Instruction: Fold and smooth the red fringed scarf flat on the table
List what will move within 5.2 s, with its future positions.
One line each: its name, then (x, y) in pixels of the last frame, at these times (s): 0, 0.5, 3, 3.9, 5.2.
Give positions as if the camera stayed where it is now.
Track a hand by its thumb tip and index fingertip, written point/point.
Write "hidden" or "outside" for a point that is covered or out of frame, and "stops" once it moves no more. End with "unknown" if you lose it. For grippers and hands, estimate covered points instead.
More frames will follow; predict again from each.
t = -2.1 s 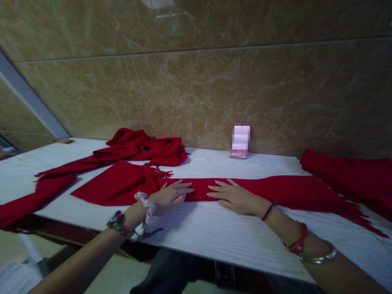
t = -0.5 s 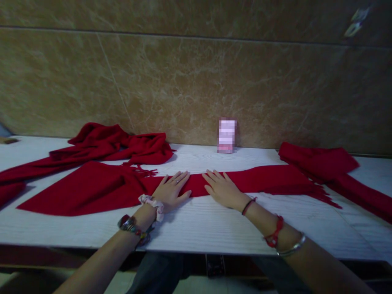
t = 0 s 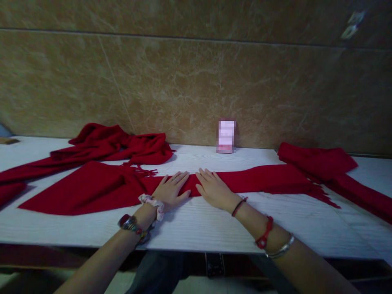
red fringed scarf: (194, 185) (207, 183) (229, 170) (258, 170) (262, 172)
left hand: (190, 192)/(189, 175) (190, 191)/(190, 175) (295, 167)/(288, 159) (244, 171)/(258, 166) (247, 181)/(263, 175)
right hand: (199, 185)/(198, 173) (257, 176)/(252, 168) (304, 173)/(291, 164) (307, 177)/(296, 165) (312, 181)/(300, 169)

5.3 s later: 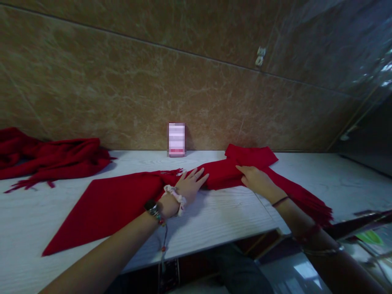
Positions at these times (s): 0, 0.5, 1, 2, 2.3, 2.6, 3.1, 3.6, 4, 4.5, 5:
red fringed scarf: (209, 175) (190, 178) (184, 181) (174, 178) (174, 178) (172, 178) (172, 179) (174, 180) stops
left hand: (195, 188)/(208, 175) (218, 179)/(219, 168) (217, 178)/(214, 165) (206, 181)/(211, 176) (206, 178)/(210, 174) (205, 184)/(212, 180) (206, 182)/(213, 180) (209, 185)/(214, 182) (214, 185)/(218, 171) (214, 188)/(215, 171) (215, 190)/(211, 169)
right hand: (243, 174)/(237, 165) (226, 171)/(223, 163) (223, 164)/(219, 157) (224, 177)/(219, 172) (227, 176)/(219, 171) (230, 176)/(220, 174) (228, 175)/(221, 174) (227, 176)/(221, 176) (226, 174)/(223, 166) (219, 169)/(216, 163) (223, 162)/(222, 153)

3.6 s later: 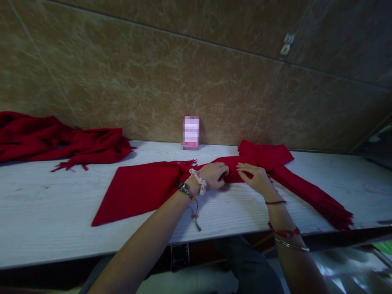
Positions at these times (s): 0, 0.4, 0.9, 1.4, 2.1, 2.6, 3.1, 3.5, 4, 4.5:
red fringed scarf: (189, 171) (191, 174) (190, 174) (190, 173) (205, 175) (205, 170) (191, 177) (203, 172) (187, 178) (183, 178)
left hand: (223, 179)/(227, 176) (226, 179)/(231, 166) (226, 182)/(228, 165) (227, 183)/(224, 163) (197, 171)/(198, 156) (147, 179)/(150, 165) (133, 164)/(133, 162) (135, 168)/(141, 160) (143, 177)/(148, 169) (102, 146)/(102, 148)
right hand: (241, 171)/(235, 171) (240, 169)/(236, 161) (232, 164)/(229, 158) (237, 157)/(236, 148) (214, 158)/(211, 154) (176, 178)/(173, 166) (190, 168)/(185, 165) (181, 176)/(169, 169) (188, 167)/(183, 168) (193, 169)/(189, 172)

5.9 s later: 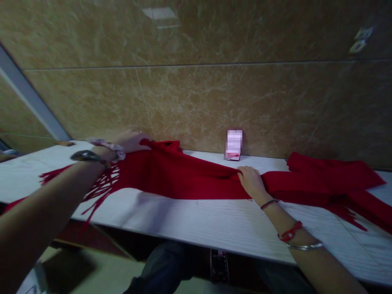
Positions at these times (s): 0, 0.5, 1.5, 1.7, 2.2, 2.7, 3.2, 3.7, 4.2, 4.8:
red fringed scarf: (229, 185) (221, 185) (220, 186) (220, 186) (221, 187) (223, 188) stops
left hand: (150, 147)/(149, 144) (159, 178)/(160, 167) (143, 172)/(148, 163) (148, 170)/(158, 164) (130, 188)/(137, 186) unknown
right hand: (239, 172)/(236, 171) (230, 181)/(222, 176) (230, 185)/(222, 180) (229, 186)/(220, 181) (236, 189)/(225, 187) (243, 194)/(227, 189) (244, 196)/(229, 193) (240, 198)/(228, 196) (242, 200)/(230, 198) (237, 199)/(230, 197)

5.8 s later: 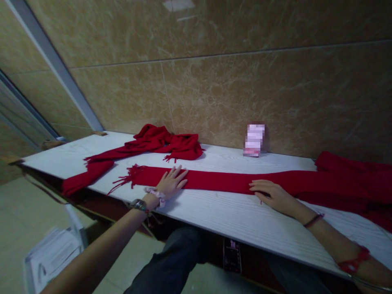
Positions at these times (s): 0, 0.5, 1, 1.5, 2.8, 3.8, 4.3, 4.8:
left hand: (183, 179)/(184, 169) (175, 185)/(179, 174) (140, 170)/(156, 164) (138, 173)/(153, 167) unknown
right hand: (255, 193)/(247, 190) (199, 190)/(196, 178) (206, 190)/(194, 184) (210, 187)/(195, 183) (207, 189)/(194, 184) (210, 187)/(196, 183) (211, 187)/(195, 184) (214, 189)/(195, 185)

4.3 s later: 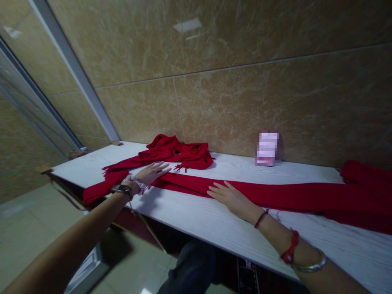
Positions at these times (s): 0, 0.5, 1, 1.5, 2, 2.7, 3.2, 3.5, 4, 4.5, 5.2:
left hand: (157, 173)/(170, 169) (147, 184)/(167, 178) (172, 192)/(178, 184) (191, 187)/(195, 178) (190, 186)/(191, 176) (211, 185)/(215, 176) (213, 190)/(215, 182) unknown
right hand: (225, 199)/(208, 195) (228, 201)/(208, 196) (224, 203)/(208, 198) (216, 199)/(212, 186) (208, 191)/(205, 181) (268, 193)/(262, 183) (263, 203)/(255, 190) (264, 204)/(256, 191) (276, 205)/(261, 196) (281, 201)/(265, 195) (281, 210)/(267, 198)

